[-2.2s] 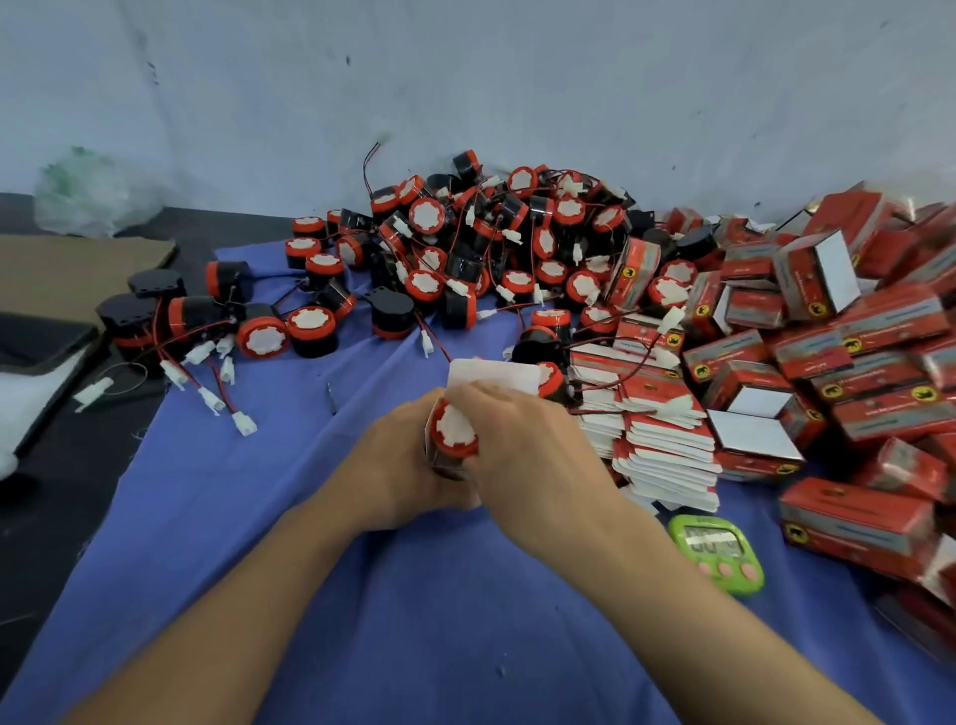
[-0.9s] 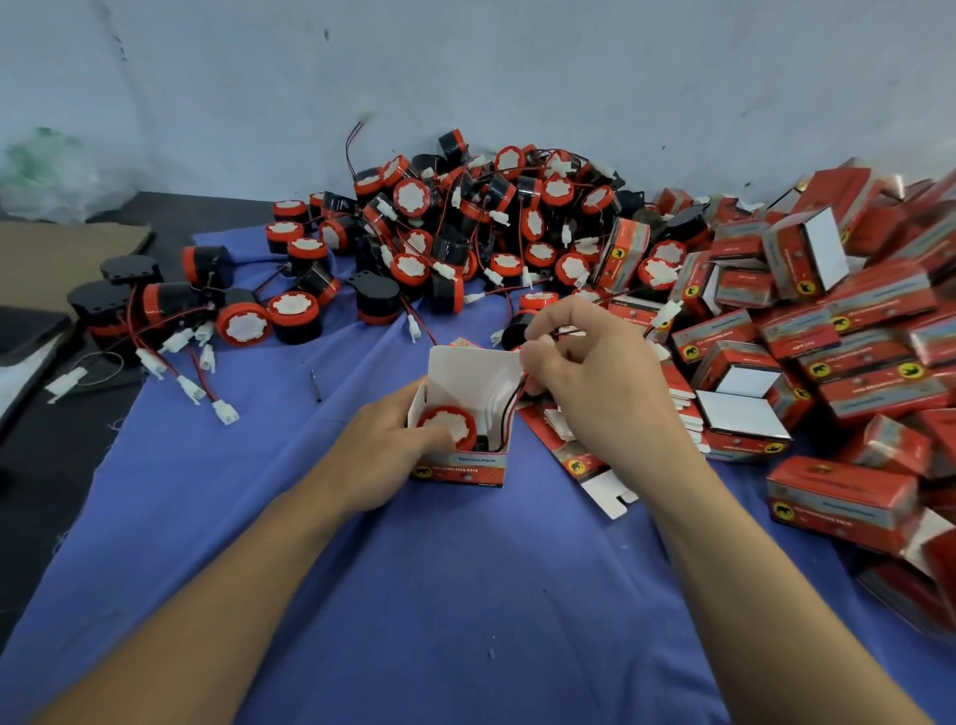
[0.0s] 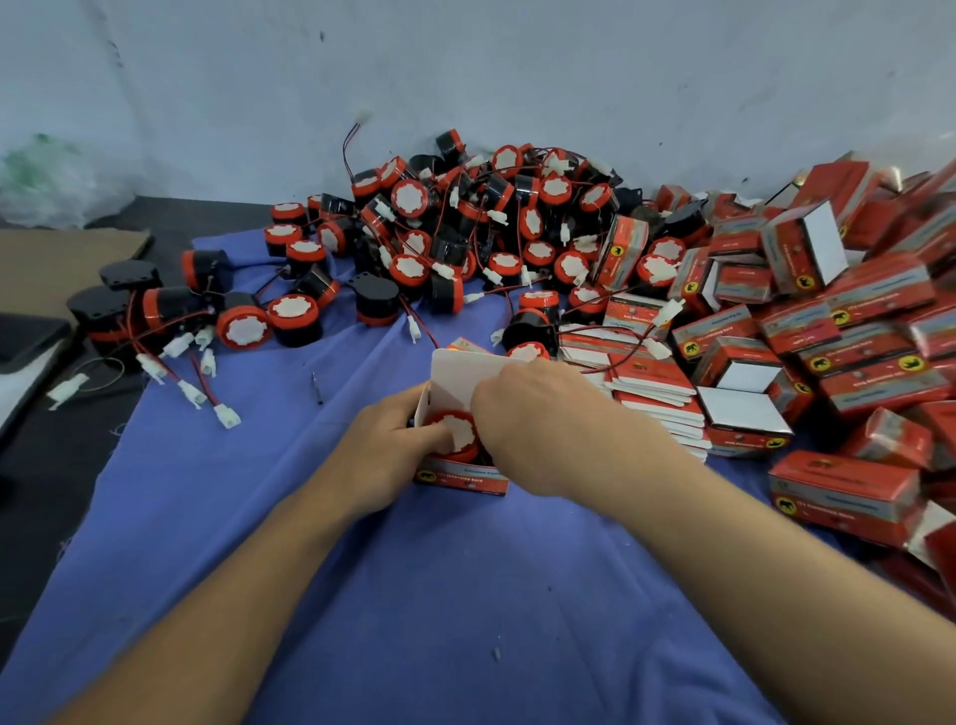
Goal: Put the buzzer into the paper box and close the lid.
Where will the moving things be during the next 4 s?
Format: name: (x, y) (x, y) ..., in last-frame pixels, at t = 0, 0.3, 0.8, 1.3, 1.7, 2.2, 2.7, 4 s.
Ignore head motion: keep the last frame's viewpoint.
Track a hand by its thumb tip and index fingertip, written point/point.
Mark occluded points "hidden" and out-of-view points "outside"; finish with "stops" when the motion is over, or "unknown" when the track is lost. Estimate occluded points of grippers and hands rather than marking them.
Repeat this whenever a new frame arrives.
red paper box: (463, 441) (465, 443) (461, 453) (468, 446) (480, 446) (478, 443) (478, 456) (481, 467)
left hand: (453, 432)/(469, 417) (457, 433)/(473, 417) (457, 442)/(471, 430) (474, 440)/(484, 413) (475, 432)/(478, 417) (445, 417)/(476, 388) (463, 435)/(482, 411) (469, 433)/(484, 422)
right hand: (501, 412)/(507, 427) (498, 421)/(500, 413) (504, 428)/(504, 438) (497, 481)/(497, 470) (567, 402)/(558, 359) (499, 431)/(488, 412) (500, 430)/(490, 408) (504, 462)/(481, 414)

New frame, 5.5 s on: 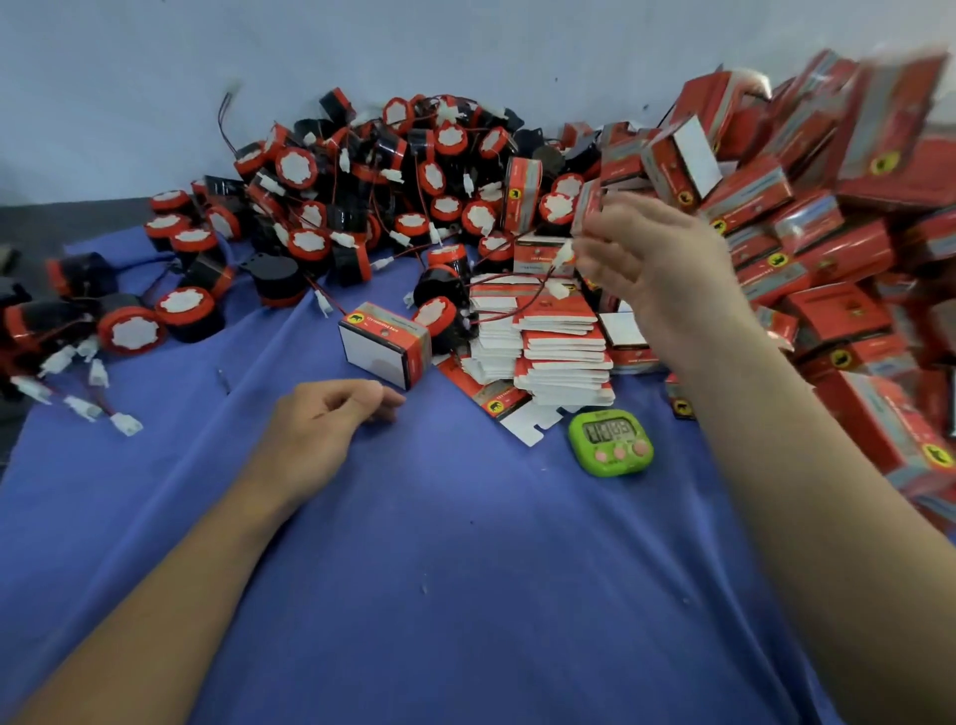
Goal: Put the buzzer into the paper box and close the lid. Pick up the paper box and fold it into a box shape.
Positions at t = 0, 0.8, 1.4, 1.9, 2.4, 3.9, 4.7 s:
red paper box: hidden hidden (437, 325) (382, 361) (378, 351) (401, 390) (394, 398)
left hand: (372, 388)/(399, 403) (382, 399)/(400, 404) (378, 371)/(382, 347) (332, 374)/(357, 370) (320, 377)/(363, 353) (394, 359)/(390, 325) (380, 378)/(352, 326)
right hand: (598, 217)/(598, 214) (552, 303)/(553, 317) (541, 283)/(547, 317) (460, 389)/(407, 348) (373, 433)/(353, 369) (446, 345)/(462, 335) (417, 363)/(388, 323)

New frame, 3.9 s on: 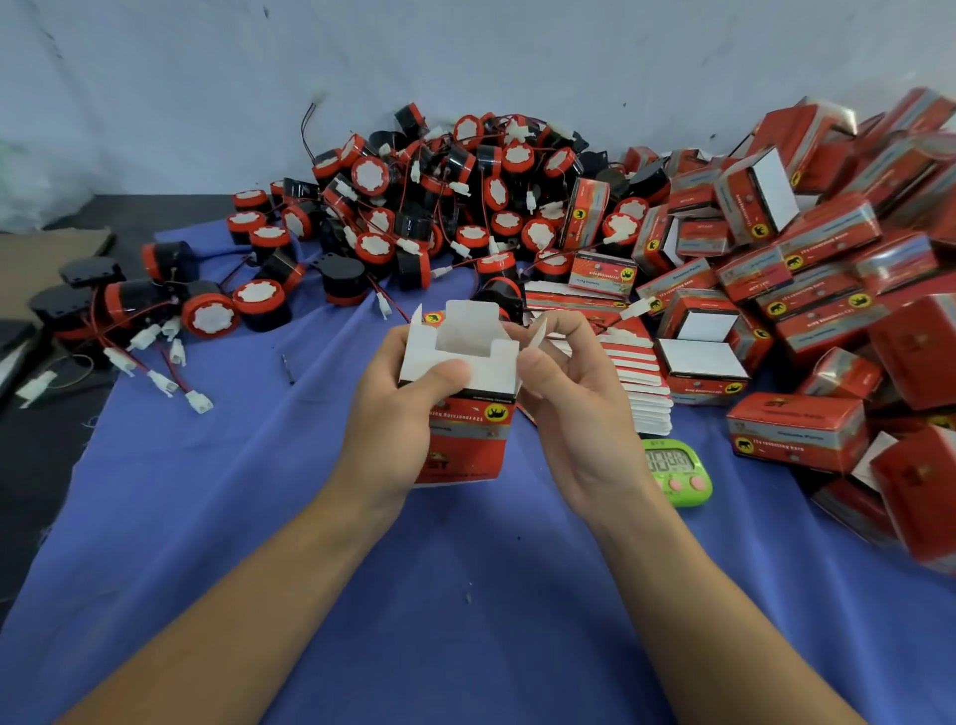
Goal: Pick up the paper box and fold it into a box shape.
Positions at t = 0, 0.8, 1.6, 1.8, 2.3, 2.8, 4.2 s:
red paper box: (463, 396) (455, 404) (472, 407) (471, 411) (470, 418) (467, 416) (418, 381)
red and black buzzer: (498, 298) (498, 298) (498, 298) (498, 298) (498, 298) (498, 298) (484, 283)
left hand: (460, 366)/(458, 332) (445, 383)/(426, 329) (448, 368)/(460, 320) (443, 380)/(472, 332) (458, 383)/(470, 366) (442, 357)/(463, 320) (366, 355)/(364, 296)
right hand: (511, 357)/(529, 349) (483, 372)/(458, 330) (502, 357)/(474, 341) (496, 364)/(471, 338) (487, 401)/(473, 333) (510, 348)/(468, 343) (550, 205)/(535, 202)

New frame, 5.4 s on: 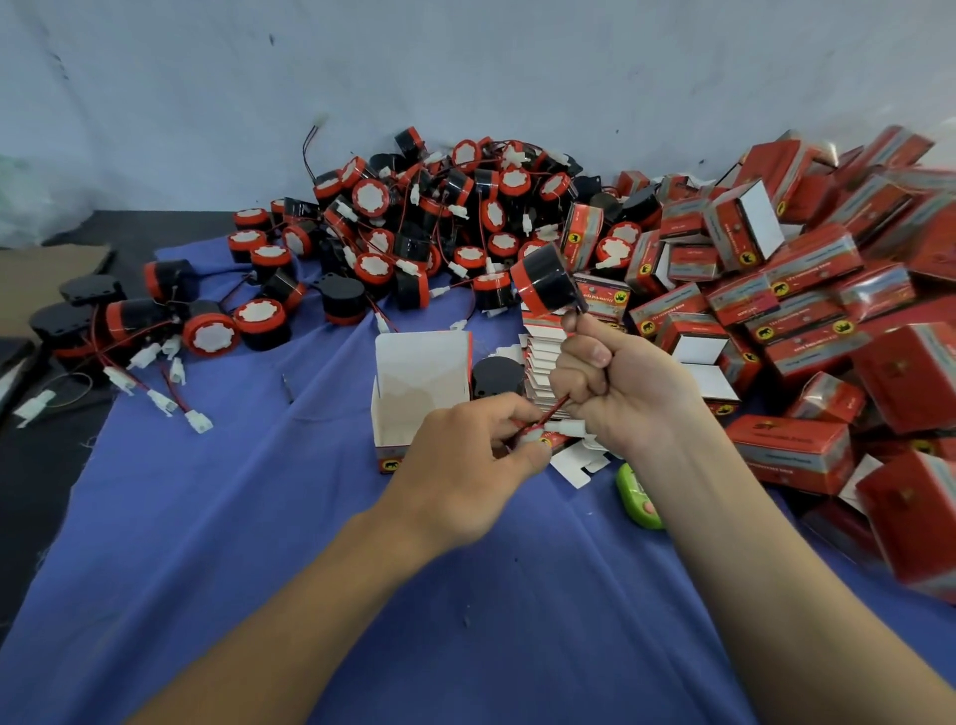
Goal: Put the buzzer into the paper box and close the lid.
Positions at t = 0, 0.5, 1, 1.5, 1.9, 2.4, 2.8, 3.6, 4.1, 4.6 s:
red paper box: (420, 407) (420, 407) (420, 407) (420, 407) (420, 407) (420, 407) (420, 407) (417, 426) stops
red and black buzzer: (544, 280) (519, 301) (561, 299) (572, 326) (559, 348) (583, 359) (582, 340) (406, 382) (410, 414) (414, 417)
left hand: (542, 437)/(550, 428) (541, 458)/(554, 490) (553, 446)/(571, 448) (525, 449)/(539, 452) (531, 454)/(527, 471) (553, 490)/(559, 490) (498, 463)/(503, 471) (372, 369)/(392, 358) (376, 381)/(392, 402) (377, 381)/(364, 416)
right hand: (573, 318)/(573, 326) (552, 337)/(545, 349) (574, 334)/(577, 349) (582, 365)/(586, 377) (577, 382)/(584, 387) (569, 386)/(589, 389) (562, 366)/(586, 364) (439, 392)/(462, 407) (428, 403)/(453, 442) (433, 412)/(438, 418)

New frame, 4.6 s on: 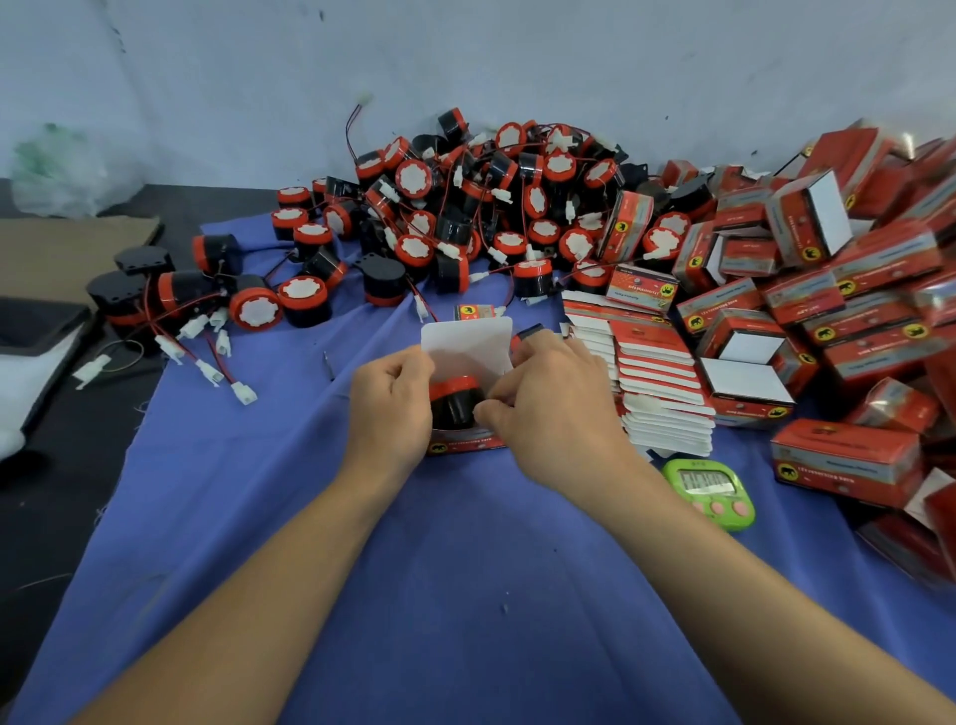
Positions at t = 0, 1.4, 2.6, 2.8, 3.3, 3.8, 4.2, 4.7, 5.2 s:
red paper box: (465, 404) (474, 409) (479, 421) (478, 421) (485, 421) (482, 424) (481, 441) stops
red and black buzzer: (456, 401) (457, 411) (465, 417) (466, 418) (469, 423) (470, 432) hidden hidden hidden
left hand: (420, 362)/(407, 397) (423, 366)/(427, 402) (437, 370)/(440, 401) (438, 372)/(462, 403) (456, 375)/(466, 404) (472, 389)/(492, 381) (466, 415)/(498, 405) (476, 470)/(499, 410) (475, 431)/(499, 410)
right hand: (475, 396)/(480, 403) (563, 435)/(539, 331) (512, 403)/(499, 385) (509, 389)/(517, 401) (580, 368)/(554, 363) (499, 417)/(489, 392) (511, 417)/(488, 394) (502, 461)/(490, 399) (505, 431)/(486, 397)

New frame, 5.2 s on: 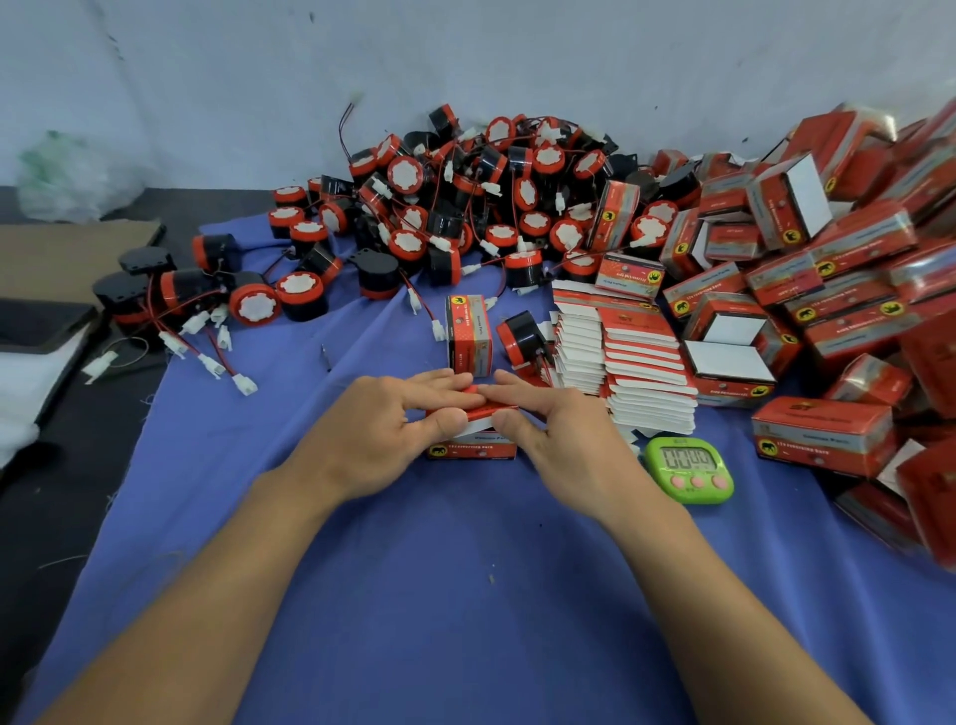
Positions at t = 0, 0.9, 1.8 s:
left hand: (464, 414)/(487, 393) (463, 416)/(478, 399) (456, 456)/(476, 419)

